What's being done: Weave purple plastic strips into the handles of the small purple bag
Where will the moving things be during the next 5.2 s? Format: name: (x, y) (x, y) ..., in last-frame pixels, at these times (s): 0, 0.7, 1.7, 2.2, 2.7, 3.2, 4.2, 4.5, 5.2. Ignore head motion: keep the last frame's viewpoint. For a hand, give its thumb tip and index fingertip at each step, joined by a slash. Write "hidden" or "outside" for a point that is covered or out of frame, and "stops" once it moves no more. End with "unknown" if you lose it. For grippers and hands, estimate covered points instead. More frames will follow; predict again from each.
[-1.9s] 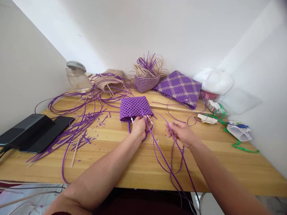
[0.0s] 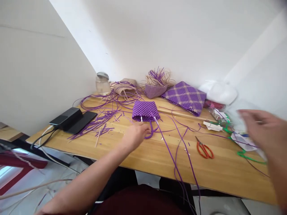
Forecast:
long purple plastic strip: (197, 131) (178, 125) (179, 125) (165, 125) (164, 125) (167, 126) (162, 128) (159, 131) (159, 130)
left hand: (150, 131)/(149, 133) (110, 114)/(115, 113) (155, 123)/(155, 122) (152, 115)/(152, 115) (155, 116)/(153, 117) (156, 120)/(156, 118) (152, 118)/(150, 113) (150, 118)/(147, 113) (153, 118)/(149, 117)
right hand: (228, 116)/(222, 115) (191, 143)/(187, 141) (169, 120)/(168, 121) (160, 112)/(158, 113) (160, 116)/(160, 118) (158, 116)/(160, 119) (156, 118)/(155, 116) stops

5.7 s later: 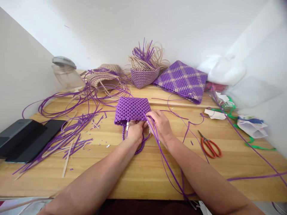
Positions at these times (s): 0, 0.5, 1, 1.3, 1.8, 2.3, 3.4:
left hand: (148, 119)/(144, 117) (145, 118)/(140, 116) (148, 118)/(144, 118) (146, 118)/(141, 114) (139, 115)/(140, 115) (139, 113)/(141, 116) (139, 112)/(137, 114)
right hand: (148, 118)/(145, 117) (150, 119)/(145, 114) (149, 118)/(144, 115) (148, 118)/(143, 115) (152, 117)/(144, 116) (143, 115)/(143, 117) (155, 117)/(158, 126)

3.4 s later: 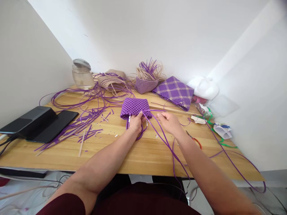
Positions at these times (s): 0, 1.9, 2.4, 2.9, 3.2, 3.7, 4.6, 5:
small purple woven bag: (135, 107) (131, 106) (120, 105) (123, 108) stops
long purple plastic strip: (160, 126) (154, 131) (201, 134) outside outside (263, 139) (246, 139) (241, 149)
left hand: (143, 111)/(142, 113) (137, 110)/(136, 111) (128, 107)/(127, 109) (142, 120)/(139, 117) (275, 132)/outside (227, 134)/(235, 130) (151, 113)/(149, 114) (147, 114)/(148, 116)
right hand: (157, 114)/(158, 121) (151, 115)/(152, 116) unknown

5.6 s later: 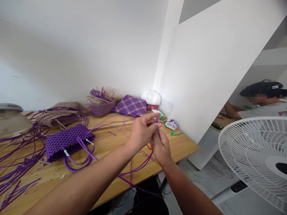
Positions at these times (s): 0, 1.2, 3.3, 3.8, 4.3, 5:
small purple woven bag: (69, 141) (69, 141) (74, 133) stops
long purple plastic strip: (150, 156) hidden hidden hidden (121, 166) (116, 155)
long purple plastic strip: (126, 181) (126, 181) (126, 181) (126, 181) (126, 181) (107, 162)
left hand: (162, 124)/(161, 114) (49, 157)/(53, 161) (82, 127)/(90, 125) (81, 129)/(87, 127) (85, 131)/(88, 132) (89, 130)/(89, 131)

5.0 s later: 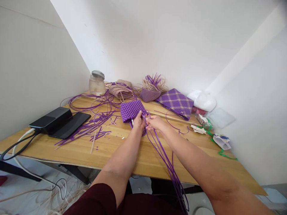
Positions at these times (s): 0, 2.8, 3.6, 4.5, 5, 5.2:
small purple woven bag: (132, 110) (134, 115) (146, 120) stops
long purple plastic strip: (160, 143) (164, 146) (161, 135) (166, 142) (163, 143) (163, 143)
long purple plastic strip: (156, 146) (161, 150) (159, 136) (164, 141) (166, 152) (166, 153)
left hand: (141, 111)/(141, 112) (142, 113)/(141, 114) (154, 128)/(154, 127) stops

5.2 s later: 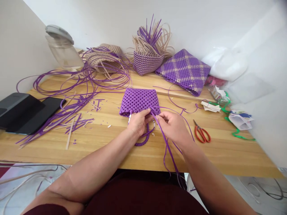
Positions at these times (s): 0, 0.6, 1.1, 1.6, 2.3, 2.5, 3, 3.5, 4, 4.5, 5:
long purple plastic strip: (161, 128) (168, 137) (166, 139) (167, 137) (172, 138) (172, 138) (163, 138) (161, 140) (161, 141) (158, 143) (157, 143)
long purple plastic strip: (165, 140) (168, 142) (167, 144) (169, 143) (173, 145) (173, 145) (163, 145) (162, 146) (161, 147) (157, 148) (156, 149)
left hand: (151, 109)/(150, 109) (152, 109)/(150, 110) (148, 108)/(148, 110) (148, 108)/(148, 109) (151, 113)/(152, 113) (151, 113)/(152, 113) (152, 113)/(151, 112) (152, 113)/(152, 113) (155, 112)/(153, 112) (157, 113)/(153, 114) (158, 113)/(154, 113)
right hand: (157, 117)/(158, 122) (156, 116)/(158, 121) (154, 120)/(158, 124) (158, 118)/(160, 124) (163, 113)/(163, 117) (164, 113)/(164, 116) (156, 121)/(158, 125) (156, 122)/(158, 127) (156, 123)/(158, 128) (154, 124)/(157, 130) (155, 124)/(157, 130)

